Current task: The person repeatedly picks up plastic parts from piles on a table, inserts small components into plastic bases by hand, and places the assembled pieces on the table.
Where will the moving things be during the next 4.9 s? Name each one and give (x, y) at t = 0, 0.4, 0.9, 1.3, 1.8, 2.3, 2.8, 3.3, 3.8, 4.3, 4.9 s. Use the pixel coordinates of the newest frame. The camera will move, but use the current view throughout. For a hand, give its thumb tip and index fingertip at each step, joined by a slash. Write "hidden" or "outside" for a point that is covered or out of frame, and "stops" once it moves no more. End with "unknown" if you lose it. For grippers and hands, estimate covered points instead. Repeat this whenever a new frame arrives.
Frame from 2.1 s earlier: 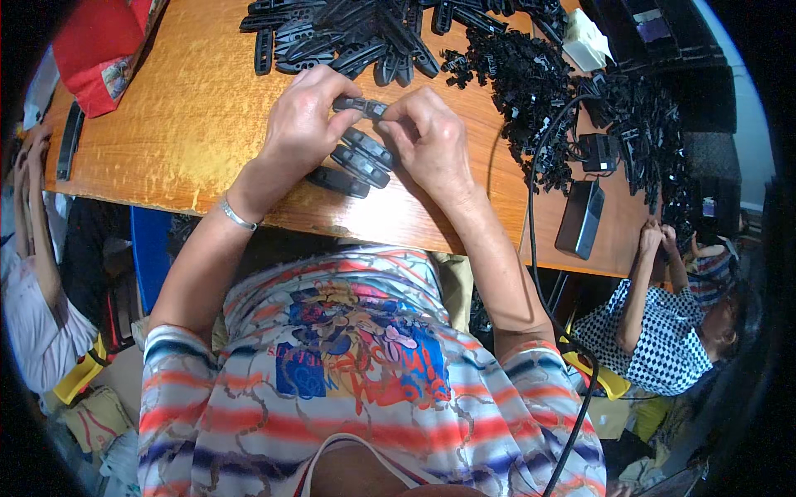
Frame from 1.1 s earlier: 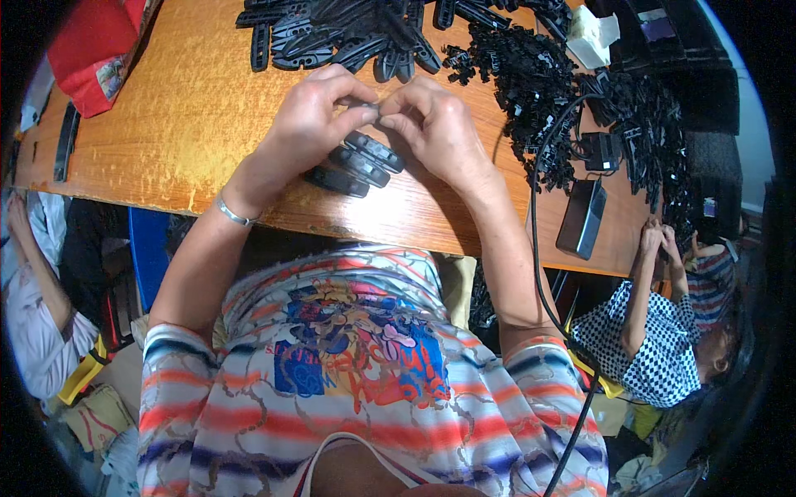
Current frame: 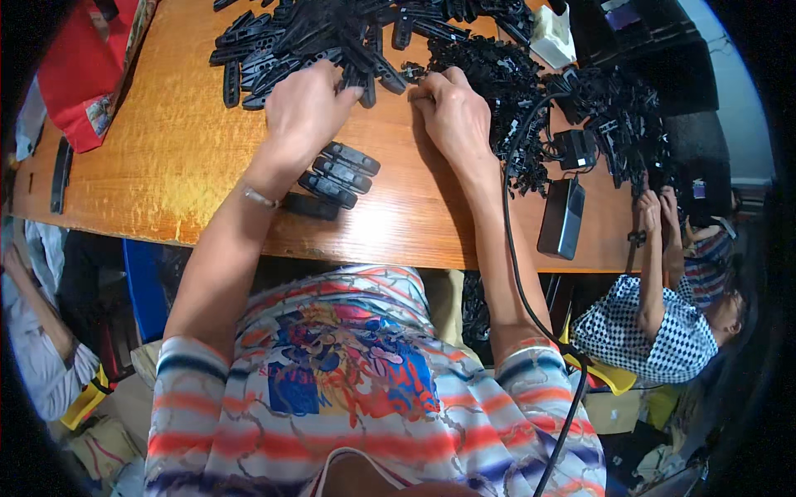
black oblong plastic assembly: (308, 206) (308, 206) (308, 206) (308, 206) (308, 206) (308, 206) (292, 213) hidden hidden hidden hidden
black oblong plastic assembly: (327, 189) (327, 189) (327, 189) (327, 189) (327, 189) (327, 189) (296, 201) hidden hidden hidden hidden
black oblong plastic assembly: (342, 174) (342, 174) (342, 174) (342, 174) (342, 174) (342, 174) (301, 188) hidden hidden hidden hidden
black oblong plastic base: (352, 158) (352, 158) (352, 158) (352, 158) (352, 158) (352, 158) (297, 176) hidden hidden hidden hidden
black oblong plastic base: (341, 82) (357, 118) (359, 132) (347, 126) (359, 135) (363, 143) (292, 160) hidden hidden hidden hidden
black oblong plastic base: hidden hidden hidden hidden hidden hidden hidden hidden hidden (263, 69) (298, 138)
small black insert: (417, 84) (402, 110) (380, 133) (356, 125) hidden hidden hidden hidden hidden hidden hidden
left hand: (352, 92)/(328, 84) (344, 123)/(334, 111) (347, 137)/(345, 117) (349, 134)/(349, 116) (351, 126)/(345, 118) (344, 143)/(340, 120) (298, 239)/(301, 168) (140, 286)/(144, 280) (251, 114)/(252, 98) (256, 103)/(261, 82) (282, 151)/(288, 136)
right hand: (423, 99)/(422, 92) (407, 119)/(413, 109) (387, 145)/(395, 139) (362, 135)/(370, 127) (365, 131)/(379, 128) (368, 145)/(390, 137) (316, 209)/(310, 151) (197, 468)/(181, 445) outside outside (250, 429)/(246, 414)

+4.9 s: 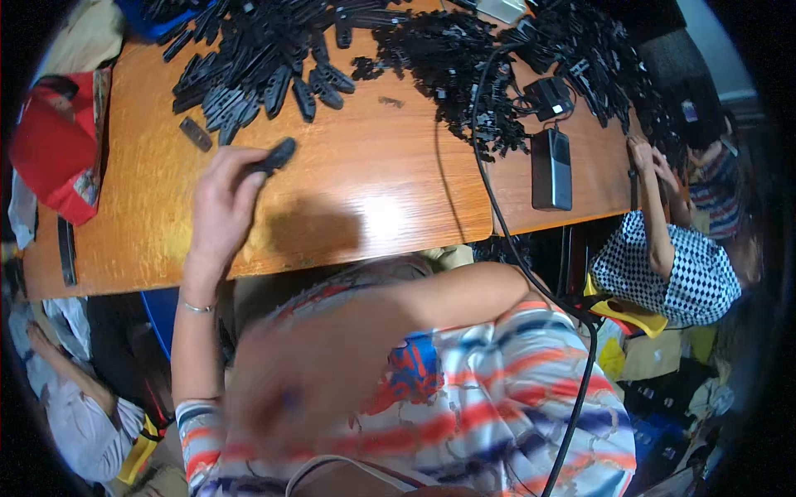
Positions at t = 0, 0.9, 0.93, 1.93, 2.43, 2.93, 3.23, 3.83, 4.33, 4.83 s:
black oblong plastic base: (274, 158) (298, 161) (297, 162) (322, 170) (317, 162) (336, 174) (331, 175) (333, 183) stops
black oblong plastic base: (303, 99) (303, 99) (303, 99) (303, 99) (303, 99) (303, 99) (303, 99) (309, 92) (298, 126) (306, 127)
small black insert: hidden (317, 152) (315, 153) (333, 143) (322, 159) hidden hidden hidden hidden hidden
small black insert: hidden hidden hidden hidden hidden hidden hidden (374, 81) (338, 134) (319, 120)
left hand: (262, 173)/(263, 158) (286, 177)/(280, 160) (287, 177)/(280, 159) (324, 196)/(321, 181) (318, 168)/(313, 150) (322, 163)/(312, 160) (315, 163)/(307, 162) (314, 111)/(302, 102) (299, 136)/(287, 122) (300, 138)/(290, 126)
right hand: (273, 432)/(270, 420) (331, 158)/(338, 149) (325, 163)/(334, 155) (345, 154)/(349, 144) (333, 168)/(336, 160) (334, 171)/(351, 162) (332, 176)/(354, 167) (386, 87)/(387, 81) (338, 147)/(355, 136) (324, 129)/(331, 120)

